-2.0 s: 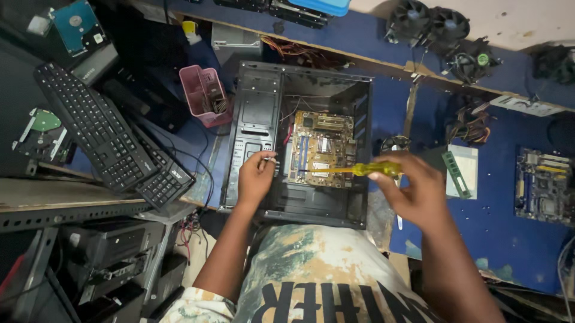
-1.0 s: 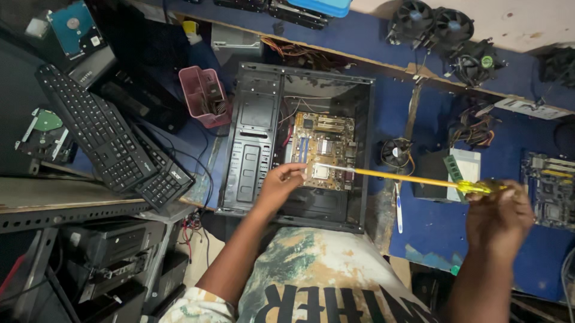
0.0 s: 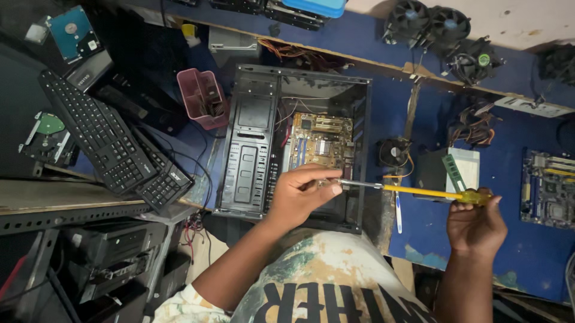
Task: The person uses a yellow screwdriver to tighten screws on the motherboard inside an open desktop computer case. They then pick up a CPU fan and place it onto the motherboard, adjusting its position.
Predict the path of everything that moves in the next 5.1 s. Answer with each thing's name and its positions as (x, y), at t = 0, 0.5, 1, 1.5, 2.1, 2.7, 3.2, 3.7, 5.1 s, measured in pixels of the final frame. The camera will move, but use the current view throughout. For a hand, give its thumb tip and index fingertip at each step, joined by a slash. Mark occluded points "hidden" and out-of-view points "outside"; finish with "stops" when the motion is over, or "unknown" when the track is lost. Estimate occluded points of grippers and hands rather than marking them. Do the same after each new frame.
yellow screwdriver: (424, 192) (428, 190) (432, 203) (525, 255) (358, 223) (364, 205) (375, 210) (356, 213) (310, 191)
left hand: (338, 191)/(340, 172) (296, 157)/(306, 162) (301, 158)/(314, 160) (334, 191)/(335, 193) (374, 239)/(376, 231) (386, 212)/(384, 219) (396, 220)/(393, 226) (383, 215)/(382, 222) (320, 179)/(337, 192)
right hand: (502, 195)/(480, 199) (503, 196)/(483, 201) (519, 203)/(495, 206) (518, 251)/(524, 244) (362, 231)/(374, 205) (378, 196)/(365, 198) (382, 193)/(385, 211) (394, 216)/(394, 213) (465, 252)/(471, 251)

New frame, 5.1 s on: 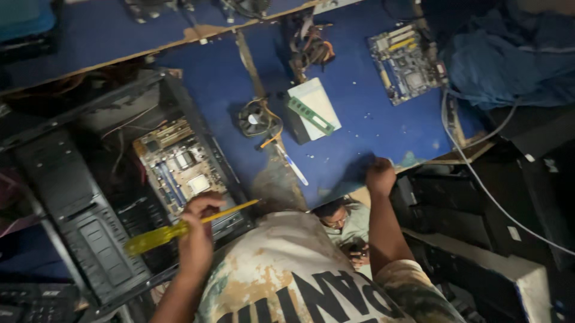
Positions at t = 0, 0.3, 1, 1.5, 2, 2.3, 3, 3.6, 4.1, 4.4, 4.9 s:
yellow screwdriver: (184, 228) (183, 229) (197, 229) (198, 263) outside outside outside outside outside outside outside
small metal screw: hidden hidden hidden (312, 185) (290, 191) (280, 200) (279, 206) (274, 208) (273, 209) (270, 200) (224, 178)
left hand: (182, 213)/(219, 203) (179, 217)/(213, 208) (197, 215)/(230, 209) (212, 254)/(242, 237) outside/(160, 319) outside outside outside outside outside outside
right hand: (373, 159)/(376, 155) (355, 155)/(362, 155) (335, 162)/(328, 159) (323, 184)/(313, 188) (303, 188)/(294, 203) (288, 194)/(283, 202) (285, 199)/(283, 210) (281, 201)/(279, 211) (279, 202)/(277, 212) (276, 198)/(272, 207) (233, 173)/(231, 183)

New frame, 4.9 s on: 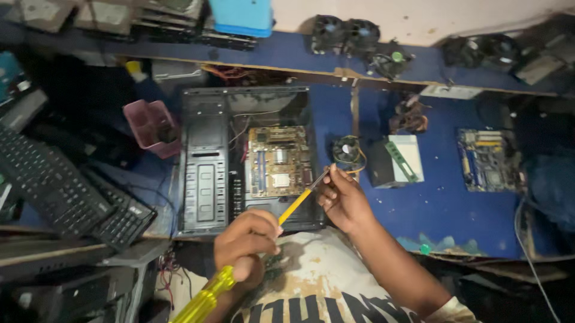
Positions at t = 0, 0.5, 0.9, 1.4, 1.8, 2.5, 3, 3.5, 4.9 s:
yellow screwdriver: (247, 256) (214, 245) (267, 201) (274, 192) (273, 192) (272, 192) (273, 193) (270, 192) (265, 180)
small metal screw: (328, 168) (279, 163) hidden hidden hidden hidden hidden hidden hidden
left hand: (240, 275)/(274, 248) (216, 247)/(247, 232) (276, 193)/(277, 184) (284, 200)/(287, 187) (279, 202)/(287, 189) (279, 202)/(283, 193) (278, 202)/(283, 192) (281, 202)/(283, 190) (276, 195)/(270, 168)
right hand: (337, 167)/(332, 174) (319, 160)/(307, 170) (270, 215)/(259, 170) (258, 202)/(255, 182) (256, 201)/(254, 182) (257, 200)/(254, 182) (257, 200)/(255, 182) (259, 200)/(254, 182) (259, 194)/(262, 172)

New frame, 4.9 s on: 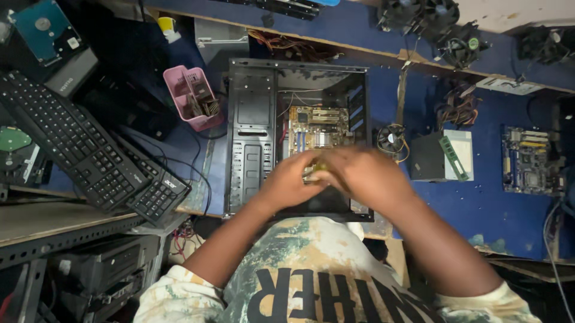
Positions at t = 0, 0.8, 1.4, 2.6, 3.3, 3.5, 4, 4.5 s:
yellow screwdriver: (319, 167) (316, 169) (318, 166) (307, 165) (309, 162) (312, 162) (331, 163) (280, 160)
left hand: (324, 182)/(323, 153) (325, 187)/(328, 160) (319, 180)/(326, 157) (315, 177)/(319, 145) (306, 175)/(308, 166) (309, 173)/(309, 165) (323, 172)/(326, 160) (295, 167)/(297, 161)
right hand: (316, 182)/(319, 159) (311, 181)/(316, 166) (304, 177)/(320, 163) (316, 183)/(307, 160) (304, 172)/(314, 160) (306, 171)/(314, 159) (340, 171)/(349, 149) (361, 244)/(387, 236)

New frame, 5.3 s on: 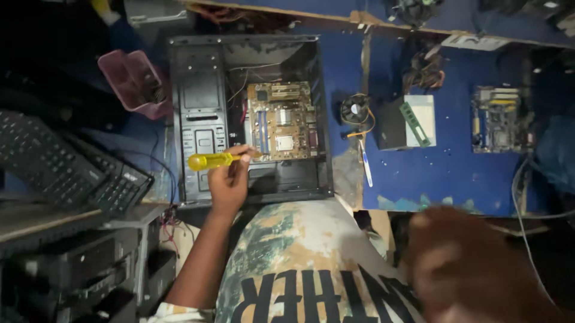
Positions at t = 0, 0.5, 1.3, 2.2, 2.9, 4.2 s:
yellow screwdriver: (225, 159) (219, 164) (224, 171) (223, 172) (186, 163) (191, 170)
small metal screw: hidden hidden hidden (378, 158) (325, 168) (321, 159)
left hand: (246, 158)/(247, 150) (239, 160)/(238, 151) (244, 166)/(242, 161) (246, 165)/(245, 160) (200, 160)/(202, 157) (224, 167)/(222, 161)
right hand: (372, 233)/(392, 222) (357, 180)/(358, 169) (366, 187)/(368, 185) (379, 159)/(380, 156) (331, 172)/(327, 168) (327, 161)/(322, 157)

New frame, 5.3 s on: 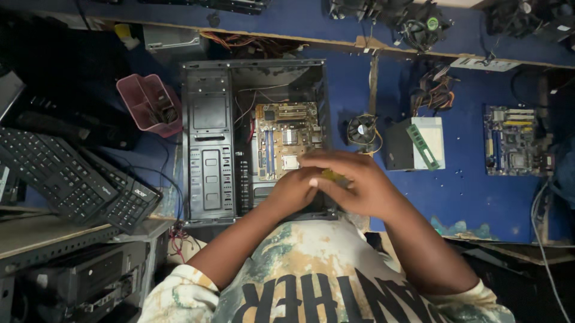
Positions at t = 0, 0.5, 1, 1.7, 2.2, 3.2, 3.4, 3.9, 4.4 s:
yellow screwdriver: (331, 176) (325, 169) (323, 170) (323, 172) (321, 173) (319, 172) (322, 174) (331, 168) (329, 175)
left hand: (319, 185)/(323, 174) (318, 179)/(323, 170) (318, 179)/(323, 169) (317, 181)/(322, 170) (320, 182)/(320, 168) (320, 174)/(323, 165) (319, 177)/(324, 167) (321, 177)/(332, 165) (325, 178)/(334, 169)
right hand: (315, 182)/(304, 159) (328, 179)/(318, 157) (325, 180)/(316, 160) (323, 182)/(314, 162) (311, 185)/(320, 162) (325, 178)/(315, 168) (322, 179)/(314, 169) (321, 174)/(330, 160) (323, 182)/(324, 165)

